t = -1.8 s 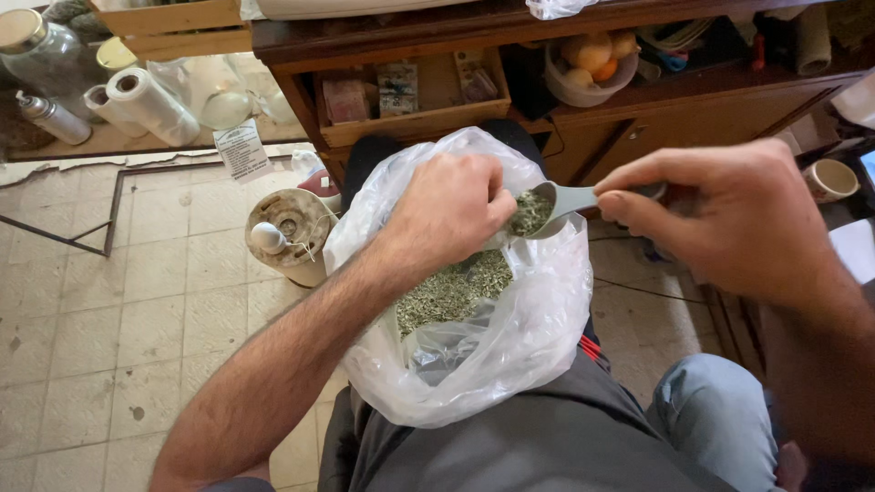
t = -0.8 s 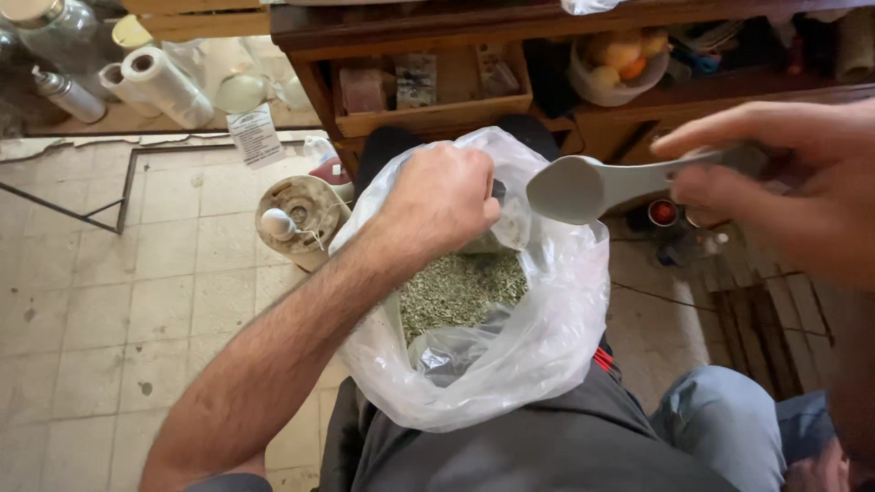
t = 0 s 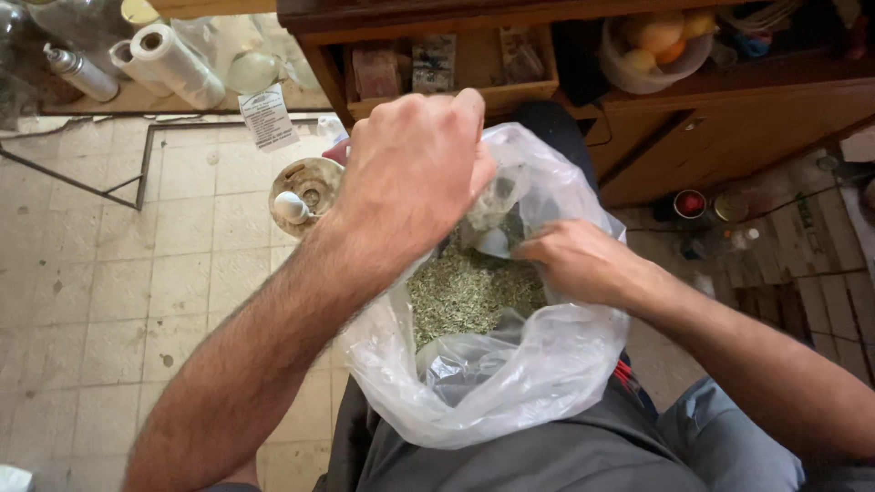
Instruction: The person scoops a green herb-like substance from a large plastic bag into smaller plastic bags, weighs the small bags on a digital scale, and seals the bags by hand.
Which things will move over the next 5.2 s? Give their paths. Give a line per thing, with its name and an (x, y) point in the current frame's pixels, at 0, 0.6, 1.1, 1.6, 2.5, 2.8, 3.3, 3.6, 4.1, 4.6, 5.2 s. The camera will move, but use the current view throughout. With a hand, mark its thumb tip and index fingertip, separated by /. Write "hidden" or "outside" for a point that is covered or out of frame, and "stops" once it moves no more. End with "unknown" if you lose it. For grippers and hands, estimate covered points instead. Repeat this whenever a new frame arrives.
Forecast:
gray plastic scoop: (500, 247) (515, 286) (540, 254) (629, 219) (606, 200) (589, 180) (576, 157) (658, 143) (554, 212) (677, 143) (857, 40)
small clear plastic bag: (489, 205) (474, 228) (481, 203) (499, 217) (517, 233) (517, 236) (502, 225) (482, 210) (463, 199) (465, 206) (518, 143)
left hand: (488, 153)/(460, 140) (480, 179)/(480, 197) (469, 147)/(486, 154) (508, 173)/(523, 171) (524, 181)/(549, 179) (513, 184)/(539, 174) (490, 177)/(513, 162) (464, 153)/(485, 126) (424, 134)/(450, 103) (441, 151)/(460, 124) (535, 235)/(548, 194)
right hand: (537, 255)/(508, 254) (544, 268)/(528, 267) (586, 257)/(569, 241) (709, 219)/(695, 202) (644, 175)/(634, 170) (627, 143)/(607, 152) (607, 117)/(594, 127) (705, 115)/(709, 101) (541, 201)/(567, 184) (509, 201)/(501, 176) (528, 95)/(552, 90)

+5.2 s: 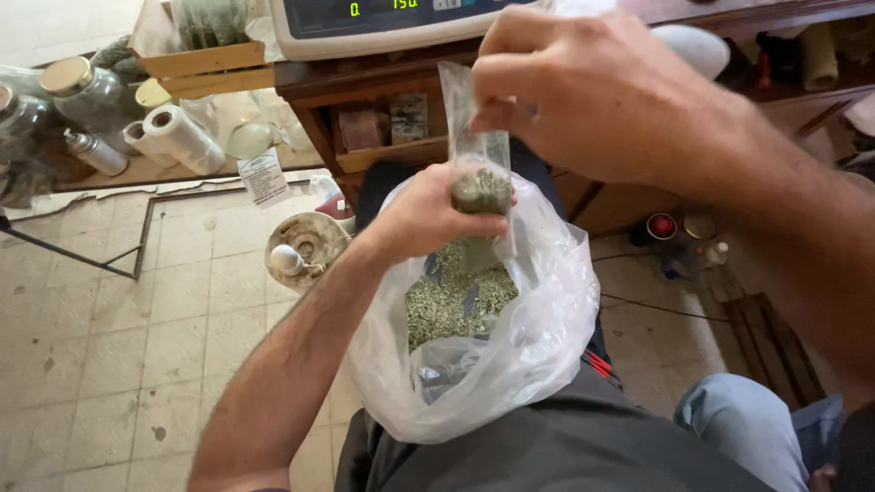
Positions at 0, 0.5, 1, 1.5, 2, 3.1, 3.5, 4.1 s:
gray plastic scoop: (684, 52) (596, 0) outside outside outside outside outside hidden
small clear plastic bag: (477, 153) (488, 115) (466, 19) outside outside (270, 123) outside (170, 20)
left hand: (504, 232)/(511, 197) (491, 230)/(496, 200) (436, 200)/(423, 113) (310, 313)/(311, 302) (351, 356)/(350, 350) (221, 8)/outside outside outside
right hand: (477, 113)/(494, 108) (523, 21)/(542, 34) unknown

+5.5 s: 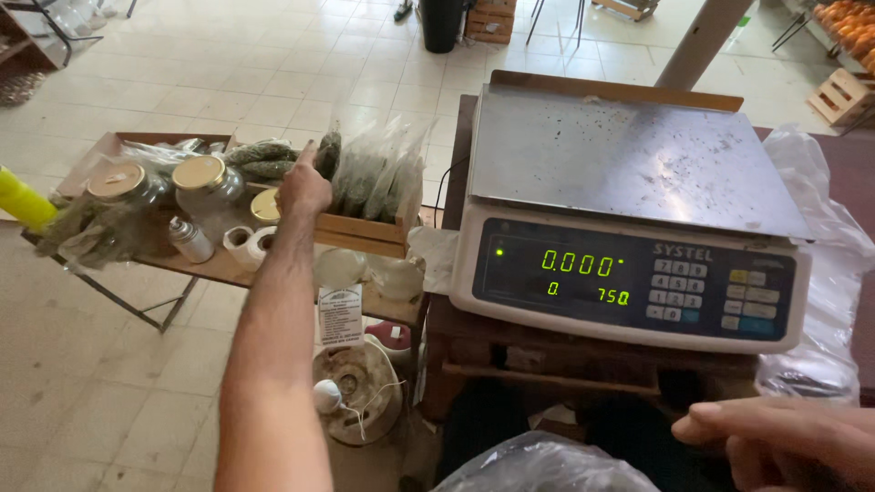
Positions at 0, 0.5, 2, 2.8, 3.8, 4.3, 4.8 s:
small clear plastic bag: hidden hidden hidden (841, 323) (859, 332) (851, 331) outside
pack of empty clear plastic bags: (824, 314) (824, 314) (852, 290) outside outside outside outside
left hand: (307, 190)/(306, 141) (433, 335)/(434, 312) (806, 336)/(789, 331) (831, 349)/(801, 351) (838, 341)/(844, 332) (843, 334)/(828, 326) (852, 318)/(851, 323)
right hand: outside/(692, 413) outside outside (859, 346)/(869, 346) (848, 345)/(850, 343) (844, 345)/(854, 344) (857, 326)/(856, 325)

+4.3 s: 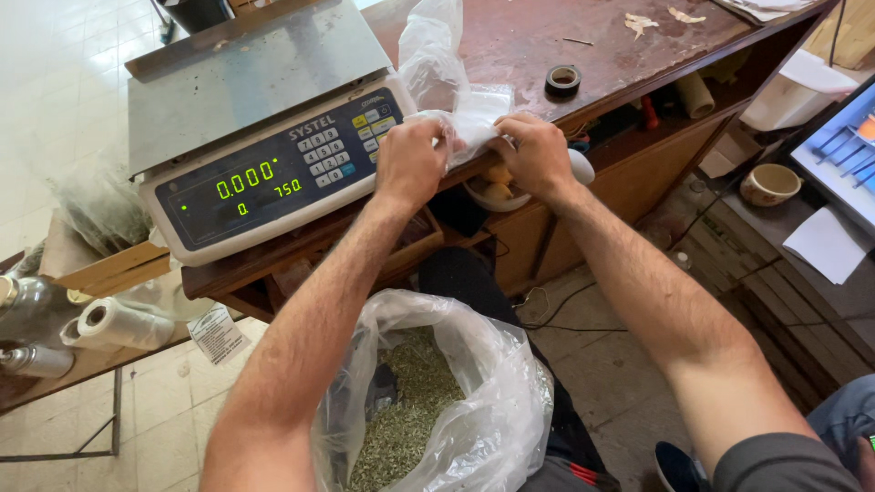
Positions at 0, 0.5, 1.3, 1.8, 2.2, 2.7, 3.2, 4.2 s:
gray plastic scoop: (580, 167) (591, 145) (441, 270) (413, 310) (425, 310) (461, 339) (498, 369) (581, 408)
large plastic bag of green herbs: (431, 396) (431, 396) (431, 396) (431, 396) (431, 396) (431, 396) (431, 396) (432, 460)
small clear plastic bag: (458, 131) (441, 126) (321, 265) (335, 320) (346, 317) (371, 322) (384, 397) outside
pack of empty clear plastic bags: (481, 112) (496, 94) (436, 196) stops
left hand: (450, 137)/(450, 136) (408, 129)/(418, 131) (339, 281)/(327, 281) (317, 327)/(311, 341) (320, 315)/(321, 336) (388, 341)/(363, 332) (379, 382)/(374, 382) outside
right hand: (490, 140)/(494, 135) (501, 120)/(503, 119) (390, 298)/(373, 221) (358, 318)/(362, 325) (376, 309)/(374, 319) (369, 340)/(370, 335) (402, 397)/(402, 405) outside

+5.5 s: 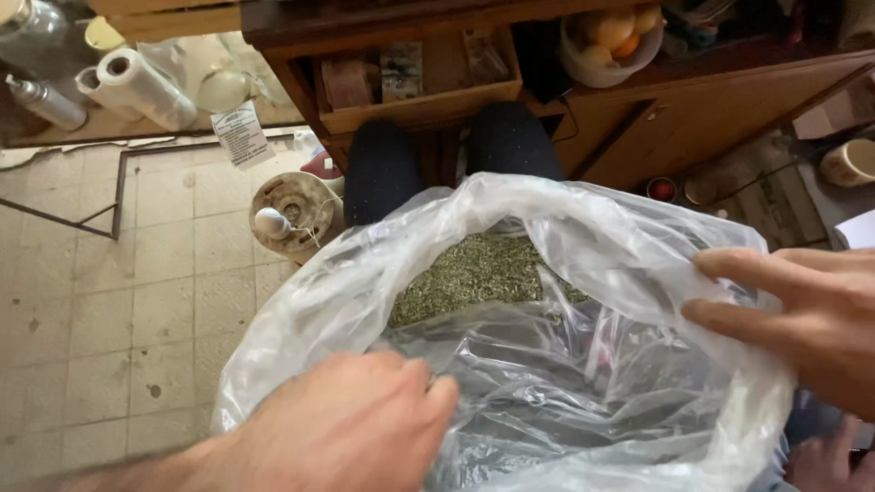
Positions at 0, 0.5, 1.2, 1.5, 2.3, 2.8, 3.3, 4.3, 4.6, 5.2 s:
gray plastic scoop: hidden hidden (630, 262) hidden hidden (819, 190) (676, 266) hidden hidden (776, 229)
large plastic bag of green herbs: (506, 335) (523, 322) (481, 307) (499, 306) (484, 241) (514, 256) (502, 245) (499, 252) (495, 245) (490, 251)
small clear plastic bag: hidden (519, 280) (463, 256) (440, 253) (352, 159) (415, 227) (454, 189) (381, 177) (363, 174) (487, 117)
left hand: (426, 429)/(407, 431) (490, 272)/(474, 279) (443, 271)/(435, 272) (401, 283)/(392, 274) (341, 205)/(352, 189) (409, 229)/(413, 251) (422, 135)/(430, 146) (366, 199)/(378, 210) (334, 209)/(350, 196) (436, 130)/(439, 144)

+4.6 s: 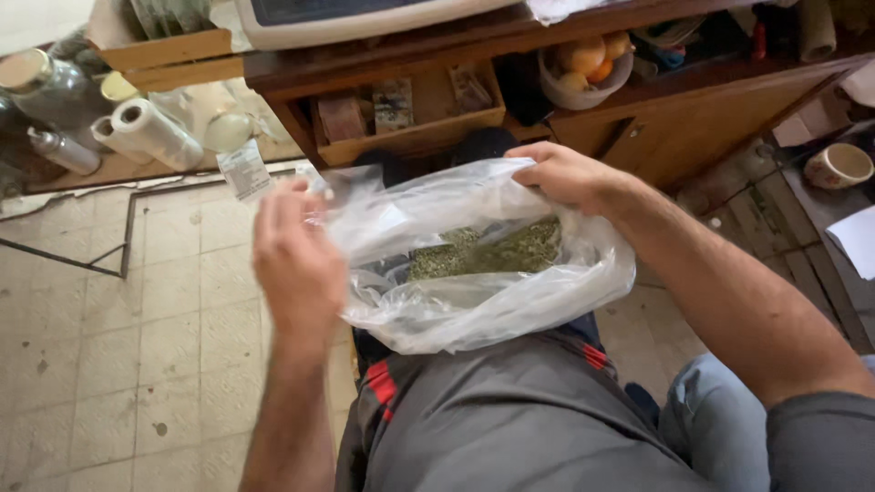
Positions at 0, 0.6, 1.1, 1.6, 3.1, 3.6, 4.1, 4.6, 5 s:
gray plastic scoop: hidden (737, 225) (717, 194) (613, 207) (580, 215) (511, 263) (497, 269) (512, 270) (551, 255)
large plastic bag of green herbs: (479, 256) (473, 260) (477, 233) (462, 266) (468, 260) stops
small clear plastic bag: (349, 194) (465, 137) (396, 91) (430, 132) (467, 276) (438, 294) (436, 241) (472, 256) (472, 233)
left hand: (323, 227)/(338, 214) (418, 151)/(422, 164) (358, 131)/(376, 126) (410, 161)/(426, 169) (422, 305)/(441, 296) (402, 305)/(404, 304) (392, 248)/(400, 246) (459, 249)/(454, 237) (454, 216)/(455, 219)
right hand: (519, 175)/(497, 163) (556, 253)/(575, 165) (620, 198)/(606, 161) (506, 241)/(510, 178) (693, 143)/(679, 159) (538, 274)/(530, 254) (523, 280)/(534, 283) (542, 267)/(517, 255) (570, 272)/(560, 250)

